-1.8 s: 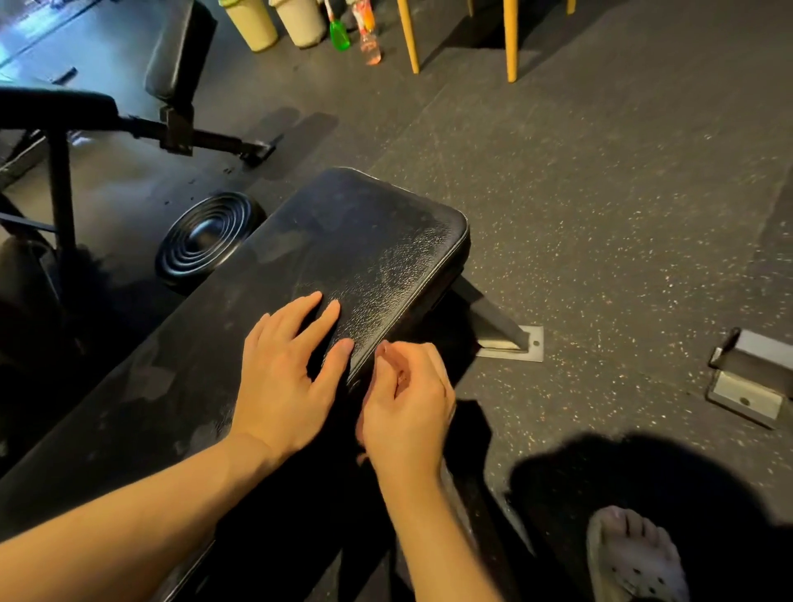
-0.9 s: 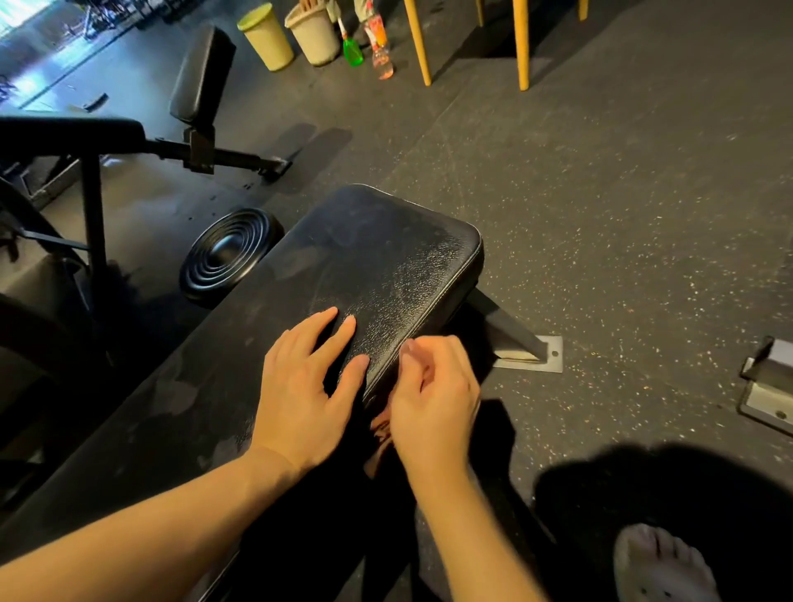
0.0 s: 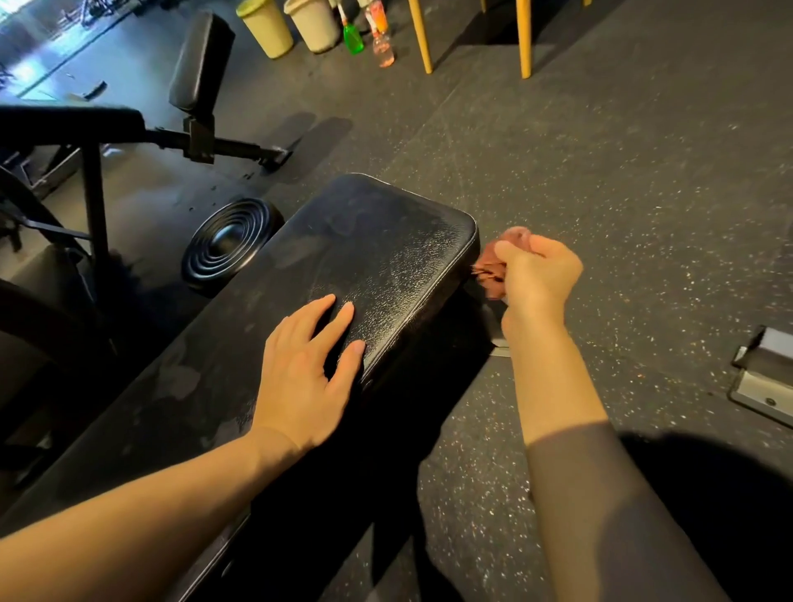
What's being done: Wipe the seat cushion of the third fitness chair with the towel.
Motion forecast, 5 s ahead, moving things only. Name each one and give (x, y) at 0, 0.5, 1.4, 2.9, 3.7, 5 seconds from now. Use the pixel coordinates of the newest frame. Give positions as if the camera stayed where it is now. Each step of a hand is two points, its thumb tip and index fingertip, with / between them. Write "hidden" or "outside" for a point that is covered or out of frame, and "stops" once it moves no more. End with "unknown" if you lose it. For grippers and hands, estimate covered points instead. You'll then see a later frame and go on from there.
small reddish-brown towel: (496, 263) (465, 306) (401, 385) (334, 427) (344, 429) (376, 393)
left hand: (356, 339)/(348, 305) (355, 339)/(348, 305) (353, 341)/(348, 310) (281, 480)/(263, 400) (281, 480)/(264, 400) (268, 469)/(266, 402)
right hand: (504, 256)/(506, 250) (474, 303)/(468, 302) (410, 372)/(394, 354) (334, 435)/(329, 426) (343, 436)/(335, 431) (393, 375)/(392, 381)

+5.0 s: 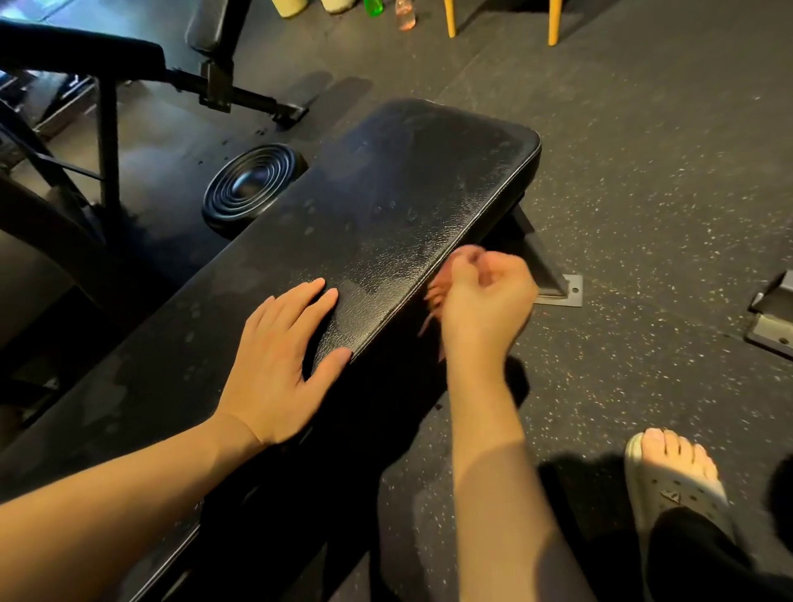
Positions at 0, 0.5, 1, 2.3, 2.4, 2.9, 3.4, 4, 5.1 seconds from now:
small reddish-brown towel: (446, 282) (465, 270) (325, 466) (257, 516) (316, 455) (264, 507) (227, 561) (219, 560) (230, 551)
left hand: (344, 344)/(335, 289) (343, 346)/(332, 291) (330, 357)/(319, 308) (237, 495)/(217, 446) (236, 497)/(216, 444) (237, 499)/(218, 444) (202, 517)/(189, 447) (200, 505)/(185, 441) (197, 523)/(186, 451)
right hand: (464, 264)/(463, 270) (476, 261)/(474, 252) (319, 431)/(310, 417) (273, 475)/(265, 467) (331, 430)/(324, 422) (281, 455)/(278, 449) (248, 502)/(250, 497) (230, 517)/(227, 517) (246, 498)/(245, 496)

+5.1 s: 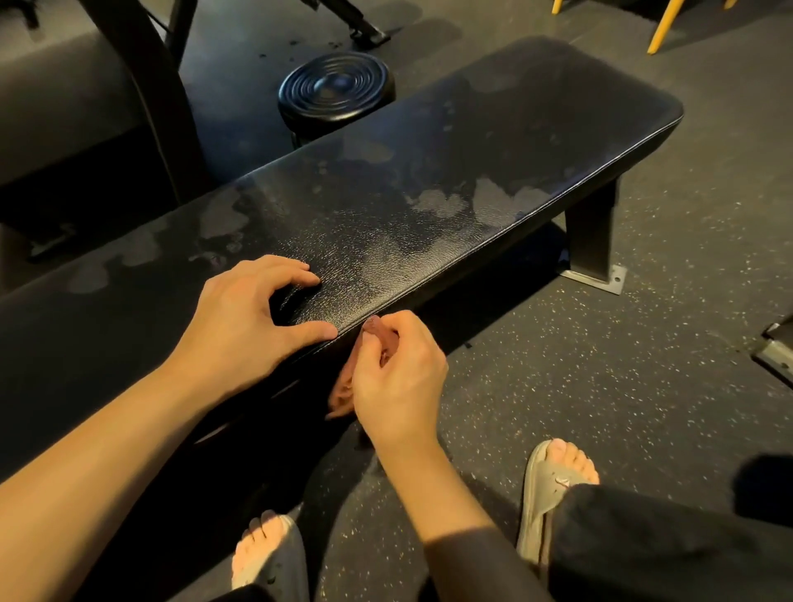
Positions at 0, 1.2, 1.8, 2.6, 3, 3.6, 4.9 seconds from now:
small reddish-brown towel: (353, 369) (455, 292) (474, 302) (471, 269) (362, 343) (221, 500) (216, 453)
left hand: (345, 329)/(323, 277) (340, 327)/(324, 280) (319, 321)/(315, 282) (294, 349)/(279, 300) (302, 346)/(285, 299) (165, 451)/(155, 407) (132, 464)/(131, 404)
right hand: (375, 330)/(373, 329) (472, 295)/(474, 280) (498, 301)/(499, 291) (481, 295)/(482, 283) (373, 373)/(370, 372) (227, 499)/(238, 502) (244, 431)/(259, 414)

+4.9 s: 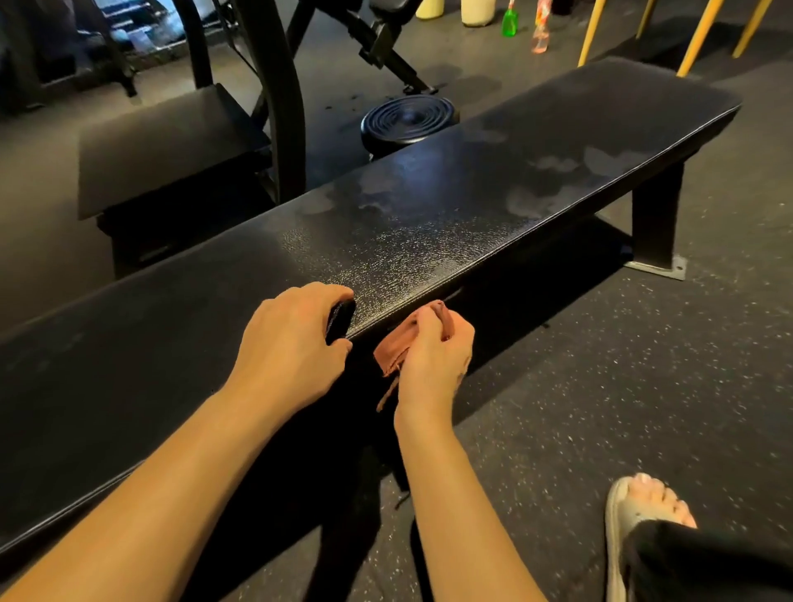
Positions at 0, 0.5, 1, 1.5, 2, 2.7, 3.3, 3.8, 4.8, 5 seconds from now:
small reddish-brown towel: (403, 340) (469, 303) (436, 321) (380, 354) (381, 358) (389, 353) (481, 280) (452, 305) (412, 348) (512, 293)
left hand: (348, 336)/(349, 288) (359, 336)/(350, 296) (361, 329)/(346, 287) (361, 325)/(345, 285) stops
right hand: (430, 318)/(436, 309) (482, 294)/(489, 283) (461, 305)/(460, 300) (387, 333)/(386, 327) (389, 341)/(391, 333) (405, 328)/(398, 321) (495, 270)/(493, 266) (473, 292)/(474, 284) (424, 345)/(427, 322) (529, 300)/(542, 286)

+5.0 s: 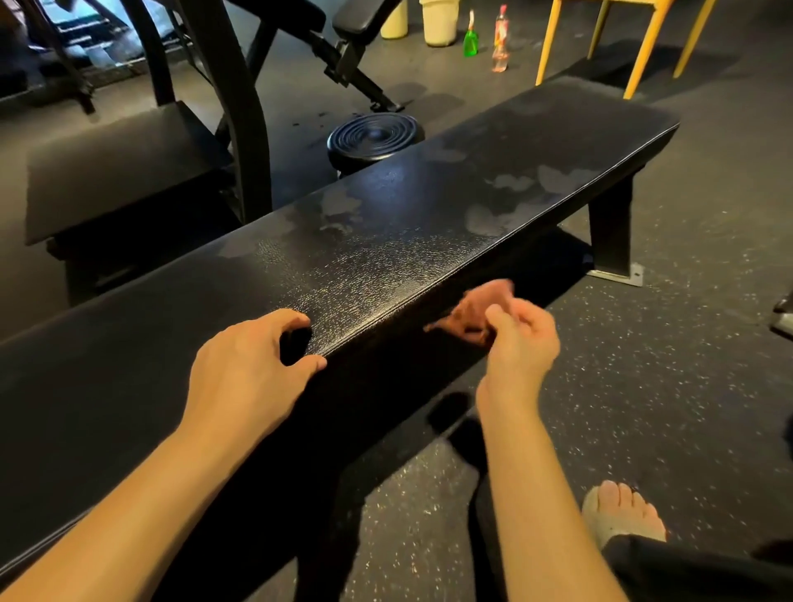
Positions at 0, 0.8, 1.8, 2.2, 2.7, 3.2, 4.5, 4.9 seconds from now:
small reddish-brown towel: (475, 312) (411, 331) (284, 420) (160, 514) (139, 528) (171, 504) (165, 506) (135, 525)
left hand: (323, 348)/(305, 312) (308, 359)/(304, 313) (126, 483)/(92, 434) (118, 486)/(89, 458) (120, 488)/(92, 441) (104, 503)/(94, 458) (97, 501)/(89, 454) (91, 507)/(87, 458)
right hand: (491, 318)/(502, 303) (425, 338)/(420, 324) (306, 379)/(325, 382) (197, 478)/(202, 469) (169, 494)/(160, 489) (200, 474)/(182, 460) (185, 477)/(173, 467) (167, 464)/(175, 470)

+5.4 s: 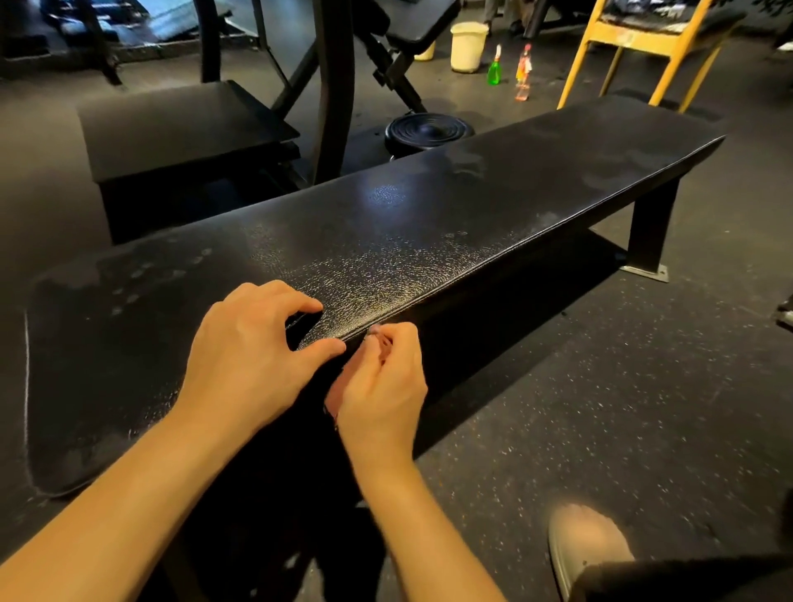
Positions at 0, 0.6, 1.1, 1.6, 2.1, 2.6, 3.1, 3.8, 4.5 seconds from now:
small reddish-brown towel: (352, 372) (337, 404) (278, 429) (300, 417) (299, 417) (465, 307) (340, 378) (221, 473) (159, 496)
left hand: (344, 337)/(322, 303) (259, 387)/(249, 335) (232, 395)/(222, 342) (208, 407)/(197, 344) (219, 394)/(234, 339) (239, 391)/(254, 335) (210, 393)/(232, 338) (131, 436)/(125, 375) (136, 431)/(130, 372)
right hand: (379, 337)/(373, 339) (366, 357)/(363, 355) (298, 381)/(300, 387) (335, 369)/(333, 376) (336, 364)/(336, 366) (478, 292)/(490, 289) (356, 371)/(368, 364) (230, 440)/(225, 439) (192, 452)/(186, 450)

